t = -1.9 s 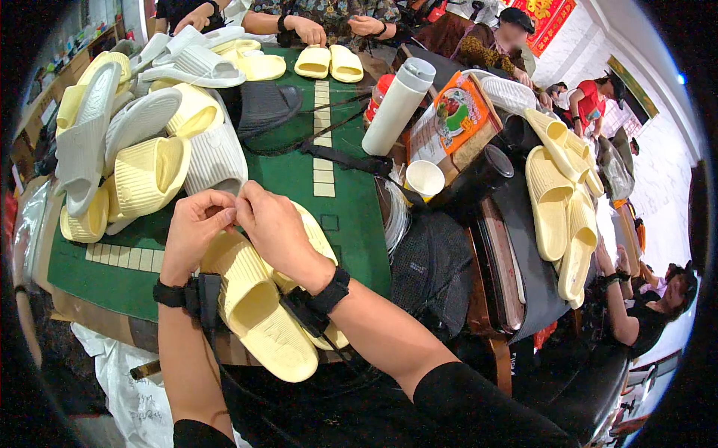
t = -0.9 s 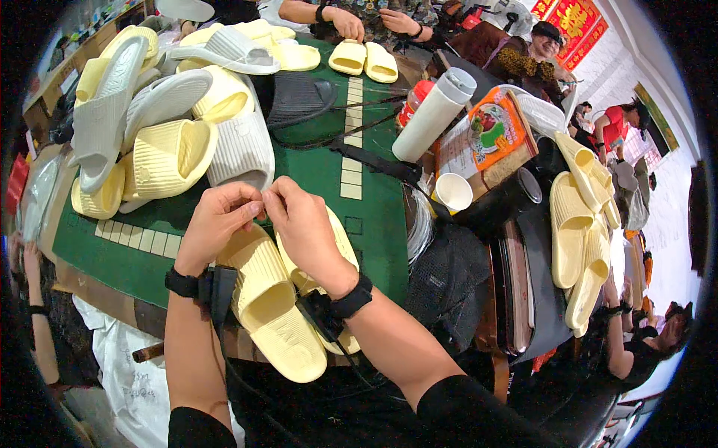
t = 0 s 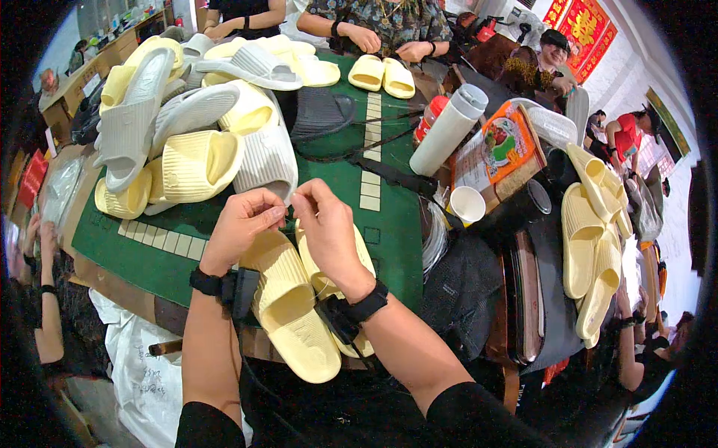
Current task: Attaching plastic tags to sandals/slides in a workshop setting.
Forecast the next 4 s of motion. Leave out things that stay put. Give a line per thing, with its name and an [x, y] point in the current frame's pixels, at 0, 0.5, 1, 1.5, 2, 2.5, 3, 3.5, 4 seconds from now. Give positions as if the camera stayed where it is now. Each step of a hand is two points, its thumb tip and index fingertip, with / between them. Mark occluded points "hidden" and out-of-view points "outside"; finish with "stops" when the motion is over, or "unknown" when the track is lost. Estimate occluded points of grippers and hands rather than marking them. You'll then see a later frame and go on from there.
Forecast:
thin plastic tag loop: [288, 208] [293, 210] [283, 206] [279, 207] [290, 209] [299, 198] [290, 207] stops
right hand: [295, 198]/[303, 201] [296, 201]/[302, 204] [288, 202]/[296, 203] [285, 204]/[292, 203] [303, 193]/[307, 194] [317, 186]/[317, 191] [297, 198]/[303, 199] [300, 197]/[303, 202] [293, 201]/[299, 203]

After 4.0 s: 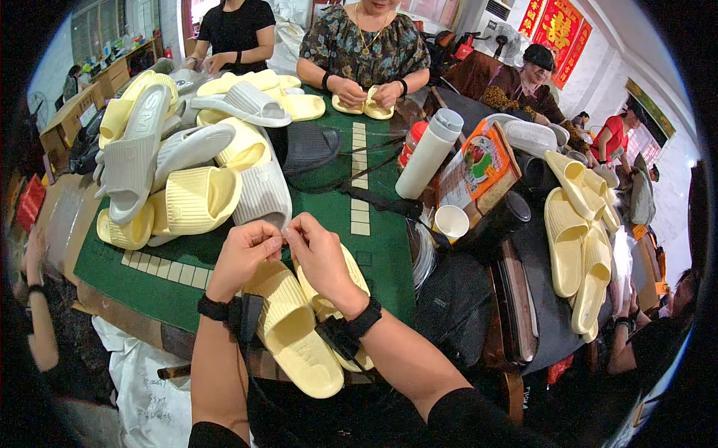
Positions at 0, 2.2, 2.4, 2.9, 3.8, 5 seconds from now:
pair of yellow slides: [305, 316] [226, 279] [138, 254] [141, 271] stops
pair of yellow slides: [578, 258] [578, 258] [578, 258] [578, 258] [567, 241] [341, 265]
left hand: [280, 240]/[282, 243] [232, 259]/[213, 210] [166, 228]/[137, 172] [195, 222]/[182, 194] [320, 254]/[321, 247] [232, 223]/[229, 193]
right hand: [288, 231]/[293, 233] [613, 306]/[599, 319] [575, 286]/[566, 280] [605, 286]/[602, 281] [571, 238]/[584, 246] [358, 256]/[378, 259]

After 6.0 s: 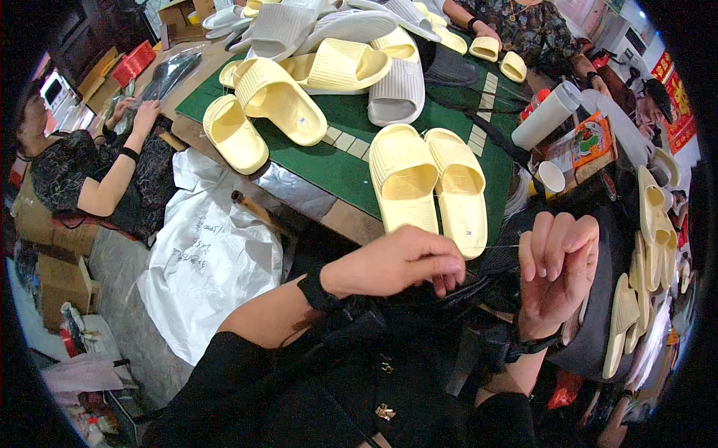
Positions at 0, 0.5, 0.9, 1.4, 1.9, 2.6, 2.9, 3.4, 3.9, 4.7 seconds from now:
thin plastic tag loop: [496, 248] [447, 239] [425, 237] [430, 261] [443, 255] [419, 157] [421, 159] [400, 148] [395, 154] [419, 142]
left hand: [459, 266]/[454, 283] [404, 253]/[404, 247] [401, 252]/[402, 248] [404, 277]/[400, 274] [413, 262]/[411, 257] [385, 122]/[374, 123] [392, 136]/[382, 130] [378, 119]/[369, 116] [375, 133]/[365, 131] [402, 118]/[396, 115]
right hand: [595, 248]/[568, 248] [522, 213]/[507, 214] [506, 214]/[507, 185] [443, 277]/[436, 261] [463, 266]/[456, 249] [457, 195]/[459, 196] [454, 194]/[456, 194] [438, 196]/[445, 197] [426, 204]/[433, 203] [441, 189]/[447, 190]

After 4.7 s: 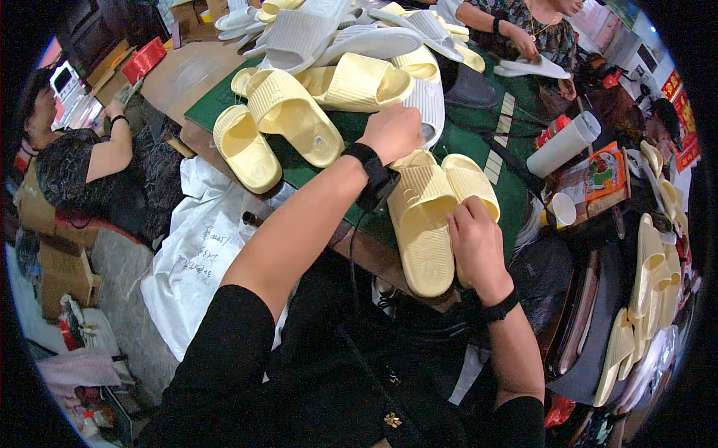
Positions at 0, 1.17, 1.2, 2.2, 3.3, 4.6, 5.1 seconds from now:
thin plastic tag loop: [435, 168] [441, 172] [440, 170] [453, 127] [446, 125] [444, 138] [443, 139]
left hand: [418, 141]/[412, 137] [435, 149]/[436, 150] [436, 149]/[437, 150] [447, 131]/[444, 133] [438, 126]/[437, 133] [437, 139]/[433, 147] [435, 141]/[432, 148]
right hand: [454, 219]/[460, 221] [454, 229]/[456, 226] [454, 228]/[456, 225] [470, 221]/[483, 187] [455, 138]/[453, 137] stops

